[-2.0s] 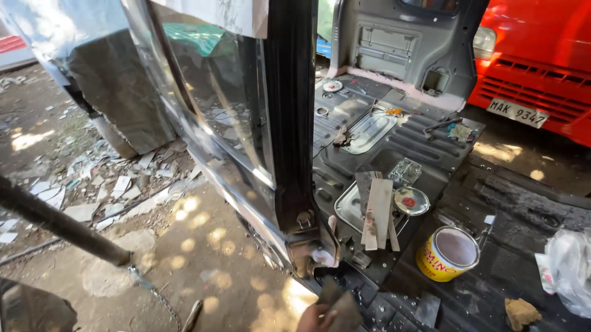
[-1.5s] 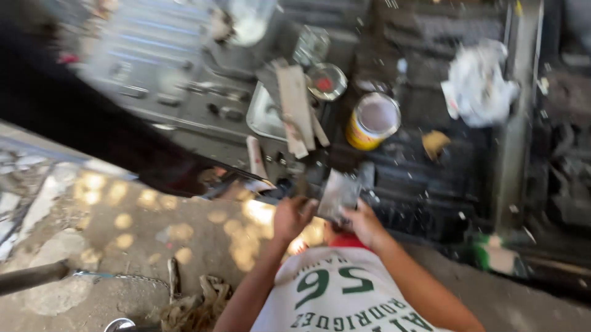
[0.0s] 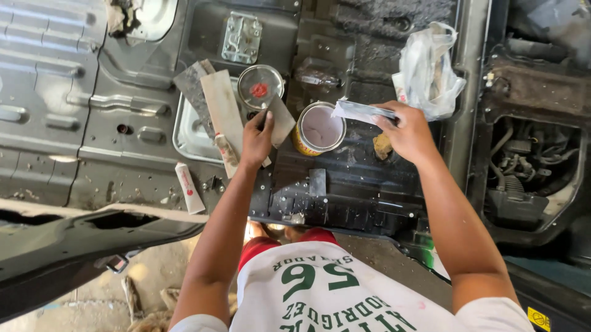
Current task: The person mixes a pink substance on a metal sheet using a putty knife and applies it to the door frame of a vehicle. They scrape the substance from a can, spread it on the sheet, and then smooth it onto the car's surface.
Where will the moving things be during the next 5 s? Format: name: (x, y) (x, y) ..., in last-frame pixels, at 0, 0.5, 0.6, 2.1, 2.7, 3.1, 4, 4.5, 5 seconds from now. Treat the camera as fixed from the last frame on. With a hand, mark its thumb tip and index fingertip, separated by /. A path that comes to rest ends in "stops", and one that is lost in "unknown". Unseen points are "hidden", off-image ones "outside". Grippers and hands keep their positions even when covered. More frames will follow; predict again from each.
wide metal putty knife with dark grip: (279, 120) (299, 147) (293, 150) (308, 140) (287, 147) (253, 136) (248, 144) (293, 148) (375, 254)
wide metal putty knife: (363, 113) (335, 146) (329, 145) (377, 133) (356, 136) (342, 165) (302, 191) (344, 229) outside
left hand: (269, 111)/(271, 107) (277, 130)/(283, 106) (278, 134)/(283, 110) (289, 122)/(297, 99) (254, 139)/(255, 94) (214, 138)/(208, 96) (226, 152)/(218, 112) (263, 145)/(261, 104) (366, 245)/(381, 208)
right hand: (375, 117)/(370, 108) (347, 160)/(340, 152) (341, 157)/(332, 150) (401, 140)/(387, 129) (358, 139)/(348, 128) (361, 167)/(357, 161) (329, 193)/(317, 189) (370, 244)/(360, 236) outside

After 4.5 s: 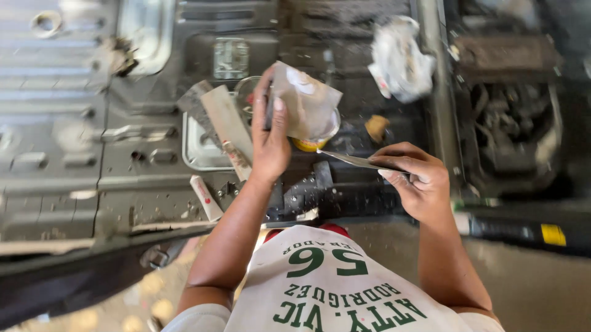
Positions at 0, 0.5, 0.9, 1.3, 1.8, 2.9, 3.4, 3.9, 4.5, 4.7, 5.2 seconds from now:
wide metal putty knife with dark grip: (303, 101) (390, 185) (387, 205) (401, 197) (404, 213) (322, 181) (336, 191) (340, 195) (333, 228) (295, 195) (263, 176)
wide metal putty knife: (358, 161) outside outside outside hidden outside outside outside (401, 273) (338, 232) (291, 161)
left hand: (278, 102)/(271, 70) (380, 173)/(386, 144) (388, 191)/(393, 164) (393, 186)/(395, 160) (399, 197)/(409, 180) (315, 165)/(318, 138) (339, 173)/(345, 149) (343, 180)/(348, 152) (324, 199)/(340, 180) (271, 183)/(282, 154) (277, 214)/(263, 171)
right hand: (384, 167)/(373, 164) outside outside outside unknown

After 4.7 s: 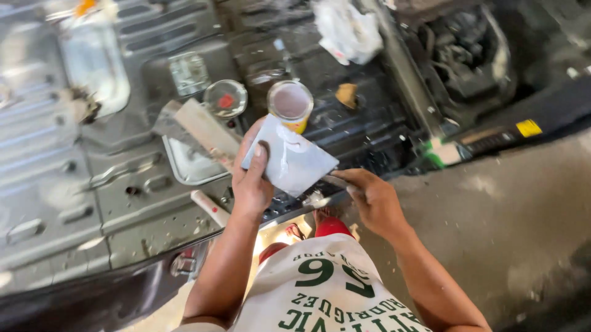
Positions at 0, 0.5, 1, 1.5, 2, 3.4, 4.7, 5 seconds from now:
wide metal putty knife with dark grip: (289, 157) (256, 148) (260, 150) (240, 199) (243, 186) (248, 85) (233, 162) (248, 152)
wide metal putty knife: (338, 182) (275, 128) (284, 121) (289, 92) (290, 107) (274, 71) (254, 129) (204, 108)
left hand: (264, 152)/(265, 126) (278, 177)/(254, 145) (241, 152)/(231, 132) (206, 212)/(214, 205) (217, 198)/(209, 186) (263, 125)/(250, 90) (208, 169)/(196, 157) (219, 141)/(219, 140)
right hand: (352, 183)/(343, 174) (282, 125)/(278, 128) (292, 134)/(280, 128) (298, 93)/(292, 84) (290, 105)/(286, 103) (287, 67)/(280, 62) (254, 117)/(247, 126) (218, 112)/(193, 106)

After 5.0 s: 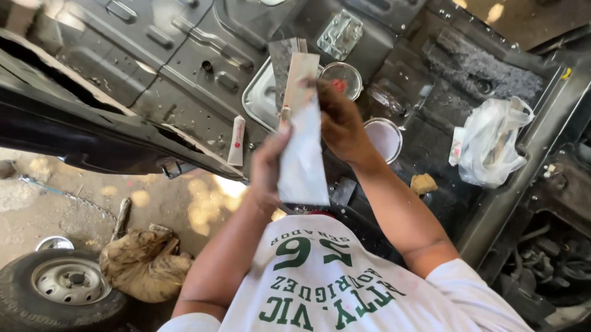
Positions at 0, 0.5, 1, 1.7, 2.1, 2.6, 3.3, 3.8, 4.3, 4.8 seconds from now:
wide metal putty knife with dark grip: (300, 161) (257, 178) (238, 230) (279, 158) (282, 168) (268, 169) (265, 166) (266, 163) (259, 182) (209, 285)
wide metal putty knife: (312, 97) (237, 137) (219, 209) (269, 97) (274, 104) (255, 106) (251, 107) (253, 103) (248, 119) (178, 242)
white hardener tube with red label: (237, 141) (237, 141) (237, 142) (349, 164) (355, 171) (341, 162) (337, 158) (335, 156) (340, 143) (264, 130)
left hand: (290, 132)/(294, 125) (244, 175)/(248, 176) (230, 231)/(239, 221) (262, 135)/(260, 148) (270, 142)/(270, 151) (263, 143)/(266, 154) (259, 139)/(261, 150) (261, 137)/(266, 152) (240, 162)/(247, 166) (188, 278)/(193, 282)
right hand: (317, 113)/(307, 84) (282, 86)/(276, 88) (229, 132)/(248, 120) (331, 171)/(329, 153) (348, 172)/(333, 169) (338, 166)/(321, 164) (333, 160)/(315, 159) (331, 157)/(314, 159) (299, 158)/(301, 152) (244, 107)/(255, 99)

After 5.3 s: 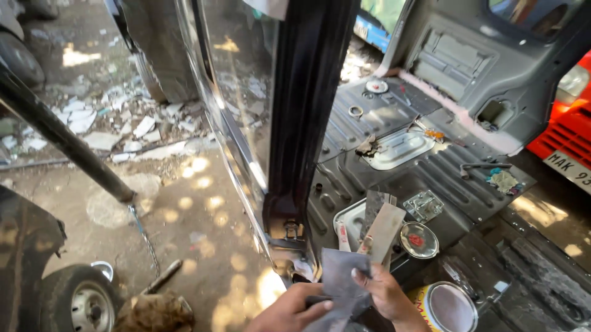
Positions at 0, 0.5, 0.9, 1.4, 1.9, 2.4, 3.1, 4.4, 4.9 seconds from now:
wide metal putty knife with dark grip: (331, 309) outside outside outside outside outside outside outside outside
wide metal putty knife: (346, 274) (337, 312) outside outside outside outside outside outside outside
left hand: (329, 304)/(332, 297) outside outside outside outside outside/(323, 329) outside/(324, 330) outside outside
right hand: (363, 273)/(342, 265) (330, 326)/(335, 304) outside outside outside outside outside outside outside

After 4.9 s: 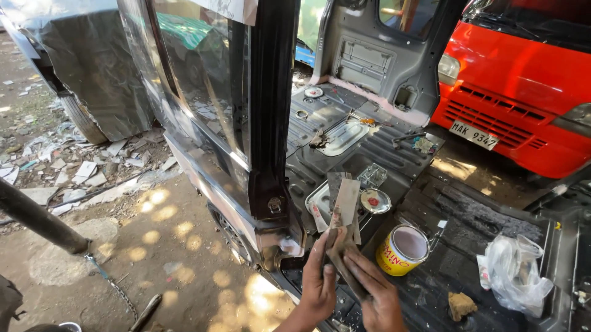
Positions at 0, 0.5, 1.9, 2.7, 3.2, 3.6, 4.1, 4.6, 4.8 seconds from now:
wide metal putty knife with dark grip: (330, 249) (326, 253) (322, 246) (332, 267) (343, 261) (324, 267) (323, 245) (322, 255) (331, 259)
wide metal putty knife: (348, 263) (362, 263) (368, 249) (360, 264) (369, 254) (359, 275) (353, 250) (362, 257) (369, 264)
left hand: (330, 268)/(329, 234) (314, 255)/(326, 232) (313, 264)/(319, 232) (312, 250)/(329, 239) (346, 285)/(342, 242) (308, 256)/(330, 242) (314, 259)/(315, 228) (307, 241)/(325, 228) (316, 249)/(337, 234)
right hand: (356, 278)/(354, 252) (379, 281)/(359, 263) (367, 260)/(364, 244) (368, 276)/(356, 264) (374, 259)/(375, 243) (355, 296)/(347, 275) (353, 269)/(347, 246) (368, 269)/(357, 260) (363, 271)/(356, 254)

